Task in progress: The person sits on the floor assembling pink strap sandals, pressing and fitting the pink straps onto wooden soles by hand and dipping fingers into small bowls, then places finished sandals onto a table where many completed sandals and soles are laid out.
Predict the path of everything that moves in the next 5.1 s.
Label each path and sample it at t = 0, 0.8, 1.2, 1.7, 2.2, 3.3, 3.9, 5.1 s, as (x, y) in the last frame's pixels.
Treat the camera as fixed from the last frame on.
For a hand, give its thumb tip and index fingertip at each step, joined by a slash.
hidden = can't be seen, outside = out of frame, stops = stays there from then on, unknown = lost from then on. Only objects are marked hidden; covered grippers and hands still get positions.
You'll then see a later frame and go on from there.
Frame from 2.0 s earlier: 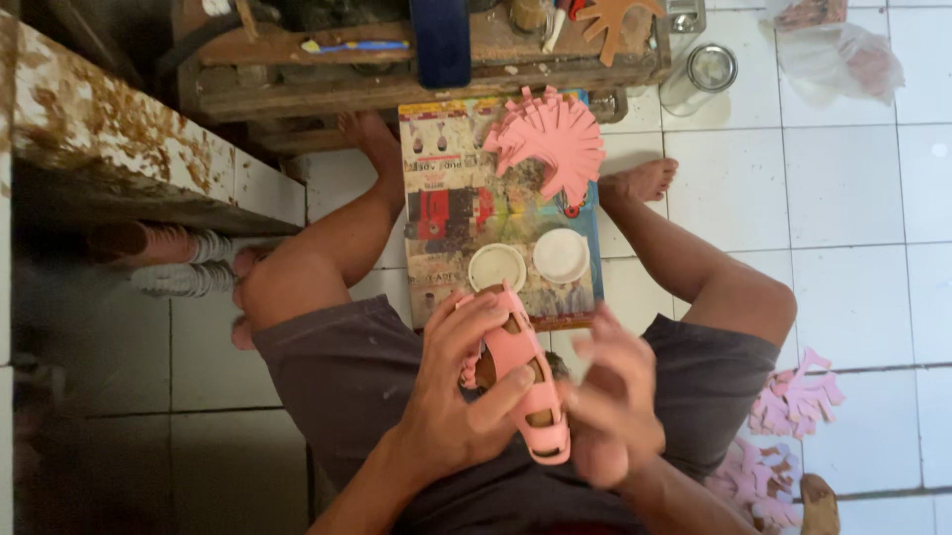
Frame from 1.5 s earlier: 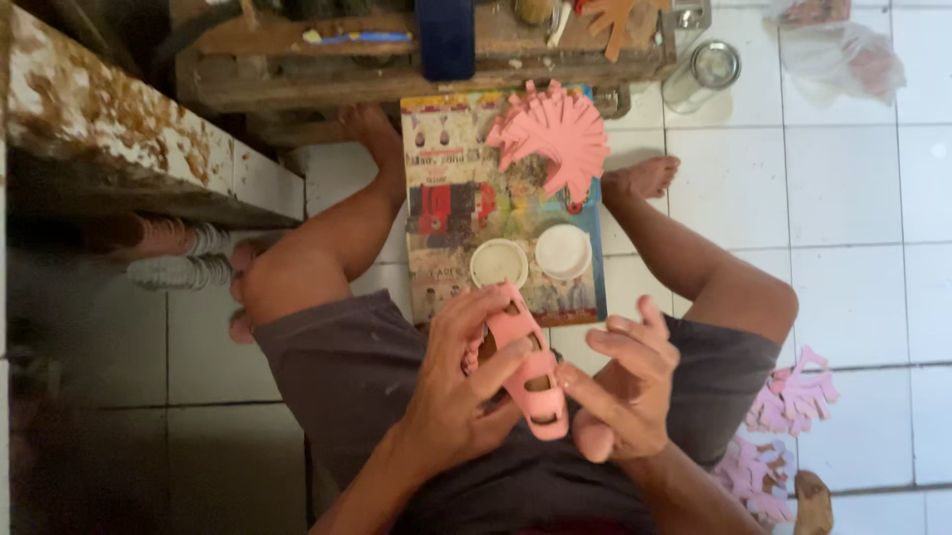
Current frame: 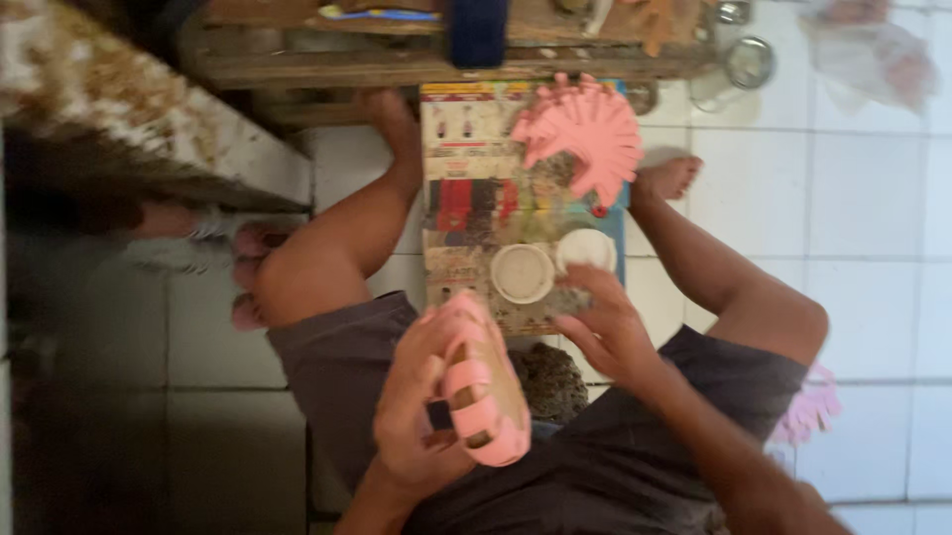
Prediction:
pink strap sandal on a wooden last: (483, 380) (583, 416) (583, 411) (584, 418) (589, 444) (589, 421) (568, 400) (574, 416)
left hand: (514, 410)/(452, 354) (576, 434)/(572, 359) (600, 450)/(575, 344) (603, 474)/(588, 357) (606, 469)/(599, 366) (590, 397)/(597, 365) (561, 368)/(577, 361) (557, 367)/(604, 379)
right hand: (546, 327)/(544, 317) (657, 443)/(590, 379) (683, 499)/(623, 413) (675, 475)/(612, 385) (650, 397)/(614, 342) outside/(623, 446) outside/(613, 452) outside/(618, 487)

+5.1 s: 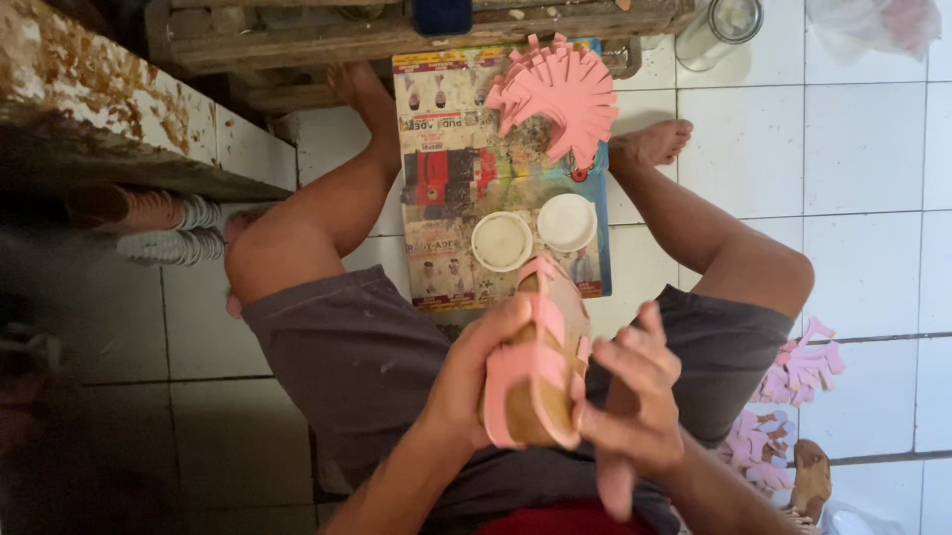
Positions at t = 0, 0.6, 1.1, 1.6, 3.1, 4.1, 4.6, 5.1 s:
pink strap sandal on a wooden last: (535, 357) (546, 379) (567, 411) (578, 421) (605, 401) (591, 387) (418, 351) (514, 355)
left hand: (516, 308)/(566, 321) (555, 372)/(557, 317) (574, 415)/(583, 343) (592, 455)/(600, 357) (596, 431)/(609, 335) (562, 399)/(578, 358) (339, 319)/(424, 287) (443, 288)/(528, 270)
right hand: (637, 531)/(577, 421) (649, 512)/(584, 393) (668, 500)/(596, 393) (671, 467)/(615, 371) (713, 479)/(635, 392) (624, 407)/(612, 364) (499, 276)/(502, 242) (606, 325)/(545, 315)

